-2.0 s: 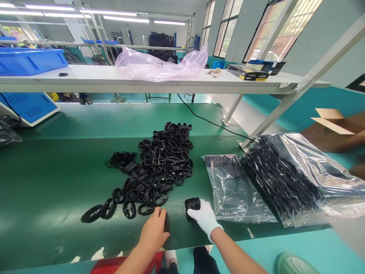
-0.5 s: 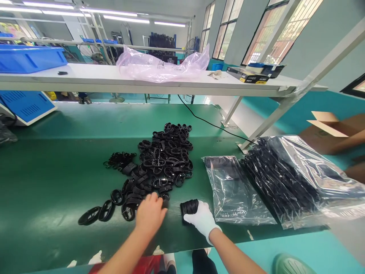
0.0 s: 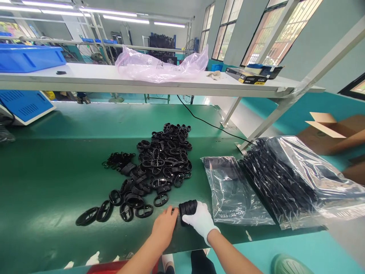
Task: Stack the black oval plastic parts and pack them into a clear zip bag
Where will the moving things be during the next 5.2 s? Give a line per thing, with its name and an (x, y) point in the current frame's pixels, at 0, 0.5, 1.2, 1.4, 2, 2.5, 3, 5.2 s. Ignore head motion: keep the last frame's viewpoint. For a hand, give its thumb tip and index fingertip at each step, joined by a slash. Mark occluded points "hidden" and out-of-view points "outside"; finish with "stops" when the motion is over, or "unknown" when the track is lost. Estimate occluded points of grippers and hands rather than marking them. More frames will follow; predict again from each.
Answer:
stack of black oval plastic parts: (188, 211) (185, 213) (189, 210) (189, 207) (187, 205) (187, 201) (250, 246) (223, 169)
clear zip bag: (233, 192) (233, 192) (233, 192) (233, 192) (233, 192) (233, 192) (233, 192) (231, 180)
left hand: (167, 231)/(178, 209) (177, 228)/(177, 205) (183, 225)/(181, 204) (183, 224)/(181, 204) (179, 220)/(180, 204) (181, 212)/(180, 196) (225, 213)/(229, 203) (219, 166)/(222, 167)
right hand: (186, 216)/(193, 205) (186, 216)/(193, 205) (197, 200)/(201, 191) (192, 204)/(200, 191) (182, 213)/(196, 192) (185, 205)/(199, 187) (246, 252)/(257, 227) (225, 179)/(225, 172)

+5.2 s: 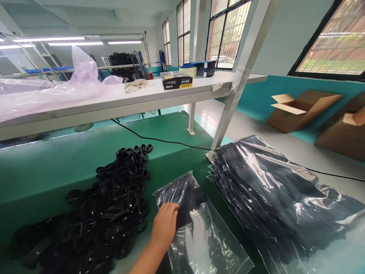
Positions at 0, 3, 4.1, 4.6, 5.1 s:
stack of black oval plastic parts: (187, 207) (171, 209) (179, 224) stops
clear zip bag: (197, 227) (185, 237) (187, 244) (199, 249) (203, 251)
right hand: (190, 226)/(190, 211) (169, 230)/(171, 208) (179, 268)/(177, 245) outside unknown

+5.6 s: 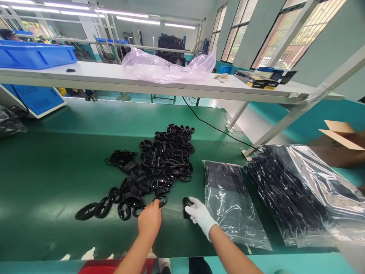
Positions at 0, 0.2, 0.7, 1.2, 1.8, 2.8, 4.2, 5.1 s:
stack of black oval plastic parts: (187, 207) (187, 207) (188, 206) (187, 211) (188, 213) (185, 214) stops
black oval plastic part: (161, 202) (164, 203) (171, 209) (171, 209) (173, 209) (178, 214) hidden hidden
black oval plastic part: (139, 211) (139, 211) (139, 211) (139, 211) (139, 211) (139, 211) (169, 218) (176, 217)
left hand: (161, 210)/(162, 205) (163, 212)/(162, 212) (188, 219)/(187, 219) (187, 223)/(188, 223) (178, 208)/(182, 205) (182, 226)/(183, 202) (163, 228)/(169, 204) (178, 230)/(180, 203)
right hand: (185, 207)/(188, 199) (185, 207)/(186, 200) (188, 216)/(186, 202) (187, 207)/(186, 203) (187, 216)/(186, 205) (188, 216)/(186, 203) (185, 215)/(186, 204) (182, 215)/(186, 205)

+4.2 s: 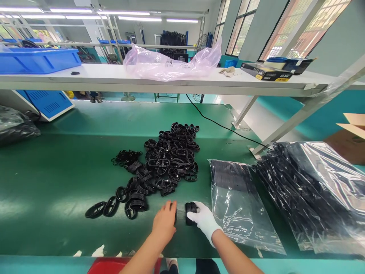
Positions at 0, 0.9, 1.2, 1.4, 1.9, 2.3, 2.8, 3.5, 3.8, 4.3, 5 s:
stack of black oval plastic parts: (191, 213) (188, 213) (188, 213) (188, 213) (188, 213) (188, 213) (188, 212) (187, 210) (187, 208) (187, 209) (183, 211)
black oval plastic part: hidden hidden hidden (142, 211) (155, 208) (167, 216) (176, 215) hidden hidden hidden hidden
black oval plastic part: hidden hidden hidden hidden hidden (153, 209) (153, 209) (153, 209) (153, 209) (153, 210) (171, 215)
left hand: (169, 227)/(174, 203) (184, 229)/(185, 202) (148, 208)/(153, 196) (132, 206)/(137, 197) (149, 211)/(148, 211) (159, 221)/(160, 216) (173, 229)/(176, 203) (180, 226)/(181, 200) (175, 218)/(175, 199) (152, 226)/(162, 203) (175, 226)/(177, 201)
right hand: (190, 214)/(191, 203) (187, 214)/(191, 204) (187, 215)/(191, 204) (187, 215)/(191, 205) (187, 215)/(190, 205) (187, 215)/(191, 205) (187, 215)/(190, 205) (186, 211)/(192, 200) (182, 212)/(194, 200) (182, 212)/(193, 202) (182, 212)/(197, 198)

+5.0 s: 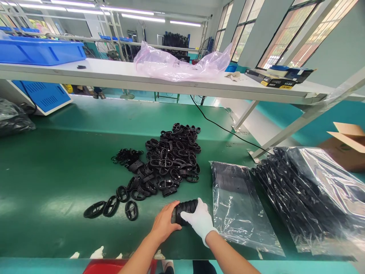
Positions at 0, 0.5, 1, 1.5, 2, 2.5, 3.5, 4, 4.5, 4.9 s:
left hand: (178, 226)/(179, 202) (182, 228)/(179, 205) (186, 233)/(180, 208) (186, 235)/(181, 209) (183, 233)/(179, 208) (175, 232)/(170, 210) (188, 239)/(184, 217) (170, 233)/(167, 210) (184, 238)/(180, 212) (184, 236)/(179, 211)
right hand: (185, 212)/(198, 199) (185, 217)/(197, 196) (190, 221)/(197, 197) (188, 220)/(199, 196) (189, 219)/(198, 196) (188, 220)/(198, 196) (189, 220)/(197, 197) (189, 220)/(197, 198) (189, 220)/(197, 197) (187, 221)/(200, 196)

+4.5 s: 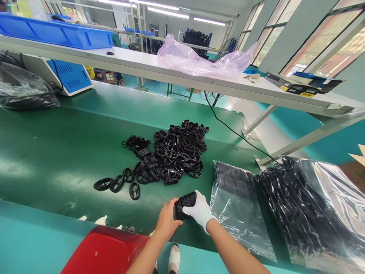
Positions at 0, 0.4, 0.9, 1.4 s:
left hand: (179, 223)/(178, 200) (179, 221)/(178, 199) (178, 220)/(178, 199) (174, 211)/(176, 195)
right hand: (186, 209)/(196, 191) (184, 209)/(199, 190) (186, 199)/(200, 190) (179, 211)/(196, 187)

